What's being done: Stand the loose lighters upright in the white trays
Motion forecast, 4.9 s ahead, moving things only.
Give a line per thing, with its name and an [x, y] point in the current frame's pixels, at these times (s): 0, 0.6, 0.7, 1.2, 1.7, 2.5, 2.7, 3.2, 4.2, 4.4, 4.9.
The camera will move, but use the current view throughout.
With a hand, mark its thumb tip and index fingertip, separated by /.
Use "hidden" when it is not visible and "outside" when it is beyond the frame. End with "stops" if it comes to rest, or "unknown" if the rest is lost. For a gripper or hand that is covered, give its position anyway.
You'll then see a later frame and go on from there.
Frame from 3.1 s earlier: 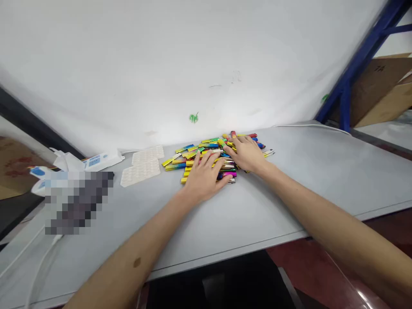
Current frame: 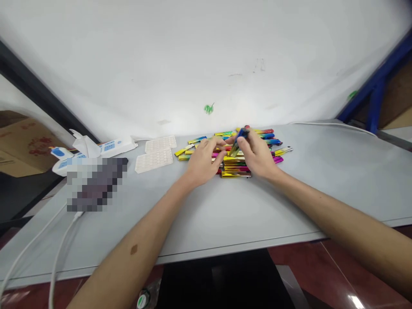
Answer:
white slotted tray: [154, 160] [152, 161] [154, 162] [148, 174] [212, 201] [209, 190] [209, 191] [224, 196] [217, 192] stops
blue and gold lighter: [239, 140] [245, 140] [246, 141] [244, 143] [244, 143] [221, 155] [222, 154] [203, 174] [197, 173] stops
left hand: [223, 151]/[224, 147] [180, 148]/[174, 152] [183, 150]/[175, 153] [179, 166]/[165, 157] [239, 210]/[236, 198] [207, 211]/[203, 173] [198, 211]/[194, 183] [217, 217]/[206, 188] [209, 212]/[194, 188] [208, 210]/[192, 188] [206, 208]/[191, 187]
right hand: [236, 136]/[235, 143] [242, 136]/[250, 150] [242, 137]/[251, 151] [241, 139]/[249, 153] [244, 138]/[248, 153] [217, 161]/[219, 150] [219, 155]/[225, 138] [201, 180]/[199, 169] [246, 159]/[246, 157] [243, 166]/[243, 160] [241, 161]/[241, 161]

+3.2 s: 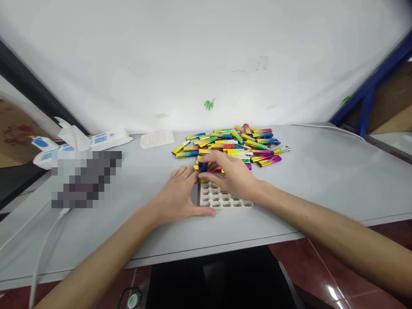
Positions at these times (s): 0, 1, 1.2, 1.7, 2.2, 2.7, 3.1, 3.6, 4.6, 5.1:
white slotted tray: [225, 194] [218, 190] stops
silver and gold lighter: hidden [236, 166] [236, 166] [235, 165] [234, 152] [235, 150] [242, 155] [240, 153] [240, 161] [240, 158]
left hand: [217, 215]/[204, 185] [208, 210]/[192, 185] stops
right hand: [201, 177]/[199, 166] [245, 157]/[246, 155] [242, 165]/[242, 158] [240, 159]/[241, 160] [235, 136]/[243, 144] [225, 146]/[233, 151] [237, 141]/[250, 161] [227, 148]/[230, 151] [233, 151]/[249, 165] [235, 146]/[249, 162]

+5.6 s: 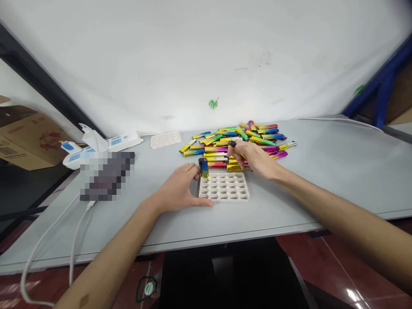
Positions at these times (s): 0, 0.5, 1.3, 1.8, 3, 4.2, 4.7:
silver and gold lighter: [232, 151] [220, 166] [212, 167] stops
silver and gold lighter: [239, 168] [240, 168] [240, 169] [242, 148] [244, 150] [242, 158] [246, 159]
right hand: [234, 143]/[234, 160] [217, 169]/[221, 167] [242, 169]/[243, 170] [238, 157]/[243, 154] [237, 135]/[237, 151] [232, 144]/[233, 161] [236, 149]/[247, 167]

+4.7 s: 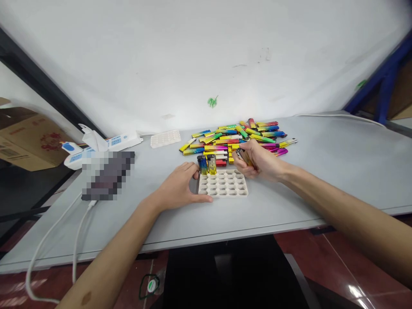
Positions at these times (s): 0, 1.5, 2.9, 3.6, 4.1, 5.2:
silver and gold lighter: [245, 157] [224, 162] [221, 164] stops
magenta and gold lighter: hidden hidden [241, 156] [236, 153] [247, 143] [247, 152]
right hand: [236, 148]/[247, 165] [222, 161]/[227, 161] [241, 162]/[244, 157] [235, 148]/[238, 152] [237, 137]/[243, 150] [240, 134]/[252, 154]

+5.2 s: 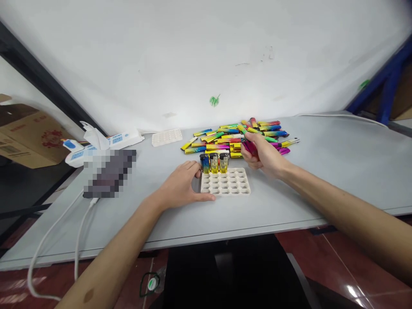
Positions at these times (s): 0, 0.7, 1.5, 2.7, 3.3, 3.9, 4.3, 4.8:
white slotted tray: [225, 182] [225, 182] [225, 181] [212, 186] stops
magenta and gold lighter: [250, 150] [238, 160] [234, 160] [220, 164] stops
left hand: [218, 200]/[200, 181] [217, 200]/[200, 180] [217, 198]/[199, 181] [203, 206]/[184, 189] [188, 142]/[187, 142] [194, 154]/[194, 150] stops
right hand: [243, 132]/[255, 153] [229, 157]/[234, 161] [229, 160]/[236, 153] unknown

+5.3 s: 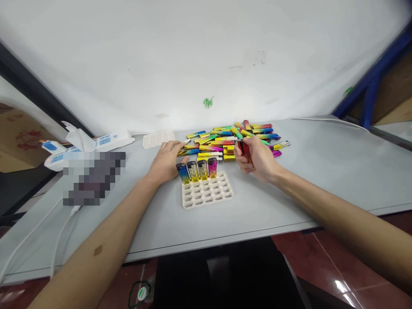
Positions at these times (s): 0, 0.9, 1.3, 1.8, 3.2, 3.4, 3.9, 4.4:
red and gold lighter: [245, 151] [224, 163] [222, 166] stops
blue and gold lighter: [189, 152] [190, 155] [190, 155] [200, 152] [244, 146] [244, 146] [245, 145] [241, 139]
left hand: [188, 157]/[187, 146] [190, 159]/[188, 151] [188, 160]/[187, 157] [196, 151]/[198, 154] [196, 159]/[197, 155] [195, 158]/[198, 151] [189, 164]/[191, 157] [191, 163]/[193, 157]
right hand: [240, 137]/[242, 153] [219, 165]/[225, 160] [226, 151]/[229, 164] [222, 154]/[216, 147] [239, 134]/[242, 151] [240, 136]/[243, 152] [242, 136]/[245, 151] [238, 137]/[237, 146]

